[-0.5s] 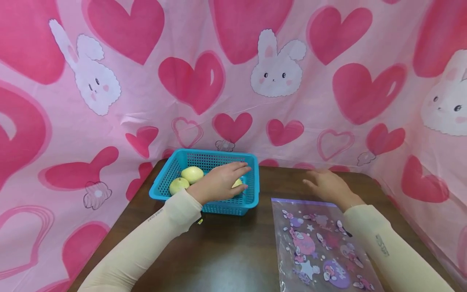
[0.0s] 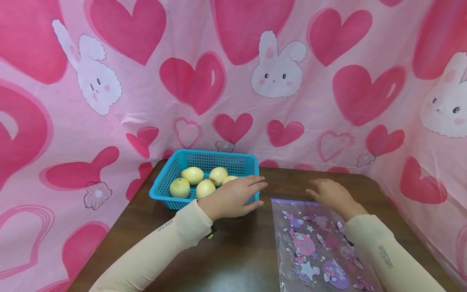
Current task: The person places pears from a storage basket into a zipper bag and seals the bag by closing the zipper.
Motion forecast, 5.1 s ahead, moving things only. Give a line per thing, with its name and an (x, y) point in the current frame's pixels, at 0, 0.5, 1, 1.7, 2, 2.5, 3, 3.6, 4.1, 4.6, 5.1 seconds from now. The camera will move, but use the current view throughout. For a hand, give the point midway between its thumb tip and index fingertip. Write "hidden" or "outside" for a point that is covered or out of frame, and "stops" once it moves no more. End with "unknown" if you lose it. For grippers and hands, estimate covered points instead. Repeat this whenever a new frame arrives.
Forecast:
left hand: (265, 197) (278, 213) (284, 228) (285, 234) (286, 232) (283, 233) (283, 222) (283, 209) (276, 199) (283, 204) (286, 203)
right hand: (310, 189) (311, 197) (315, 207) (316, 213) (315, 217) (314, 220) stops

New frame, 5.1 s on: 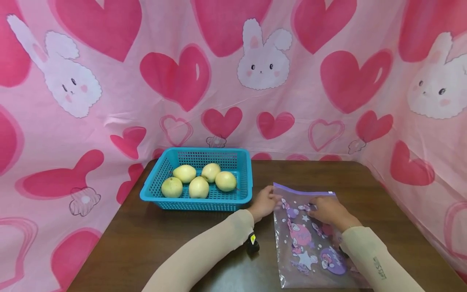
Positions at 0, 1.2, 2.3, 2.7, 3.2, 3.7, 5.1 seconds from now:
clear purple printed zipper bag: (315, 236) (311, 226) (295, 213) (298, 206) (301, 198) (305, 182) (306, 194)
left hand: (280, 195) (288, 185) (284, 170) (281, 165) (279, 156) (277, 141) (269, 141)
right hand: (309, 211) (320, 184) unknown

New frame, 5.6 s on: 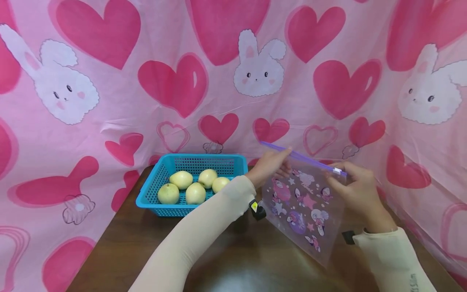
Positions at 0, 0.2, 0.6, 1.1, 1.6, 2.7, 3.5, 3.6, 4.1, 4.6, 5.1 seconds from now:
clear purple printed zipper bag: (301, 200) (302, 201) (292, 188) (296, 181) (287, 170) (306, 162) (312, 183) (309, 186) (304, 184) (300, 188) (297, 190)
left hand: (293, 160) (294, 160) (295, 154) (301, 152) (281, 138) (274, 148) (284, 197) (282, 199) (285, 193) (278, 193) (276, 190)
right hand: (328, 176) (325, 180) (322, 157) (308, 147) (321, 143) (339, 135) (317, 141) (318, 142) (315, 147) (313, 150) (312, 162)

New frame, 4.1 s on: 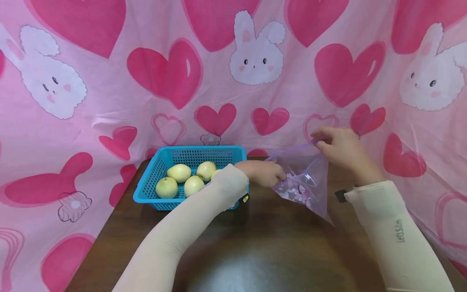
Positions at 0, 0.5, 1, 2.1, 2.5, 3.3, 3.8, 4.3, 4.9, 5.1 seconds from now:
clear purple printed zipper bag: (304, 178) (300, 182) (296, 184) (291, 186) (289, 184) stops
yellow pear: (216, 174) (216, 174) (216, 174) (216, 174) (216, 174) (216, 174) (216, 174) (216, 174) (224, 176) (226, 176)
left hand: (284, 188) (277, 187) (275, 185) (270, 174) (265, 170) (237, 167) (236, 172) (236, 181) (232, 185) (231, 185)
right hand: (316, 140) (314, 142) (313, 155) (314, 153) (313, 150) (307, 148) stops

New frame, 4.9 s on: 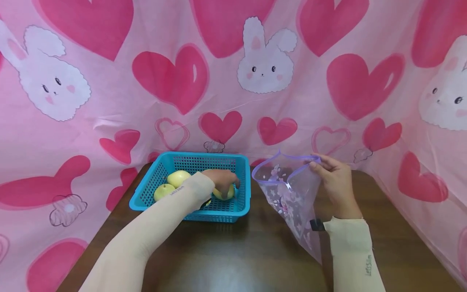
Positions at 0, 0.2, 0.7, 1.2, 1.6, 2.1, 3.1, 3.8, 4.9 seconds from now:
yellow pear: (224, 191) (226, 190) (227, 192) (226, 192) (226, 192) (227, 186) (237, 172) (239, 166) (239, 162)
left hand: (233, 196) (232, 195) (231, 198) (229, 199) (230, 198) (233, 189) (239, 176) (241, 168) (242, 165)

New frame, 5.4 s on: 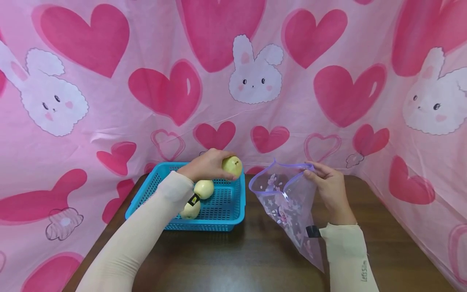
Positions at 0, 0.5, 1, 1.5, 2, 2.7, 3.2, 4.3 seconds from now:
yellow pear: (232, 167) (235, 164) (244, 164) (256, 166) (259, 171) (267, 174) (271, 181) (278, 194)
left hand: (237, 170) (241, 168) (250, 168) (261, 168) (265, 173) (272, 177) (276, 187) (278, 201)
right hand: (307, 168) (307, 168) (307, 168) (305, 168) (305, 168) (303, 169) (300, 169) (294, 171)

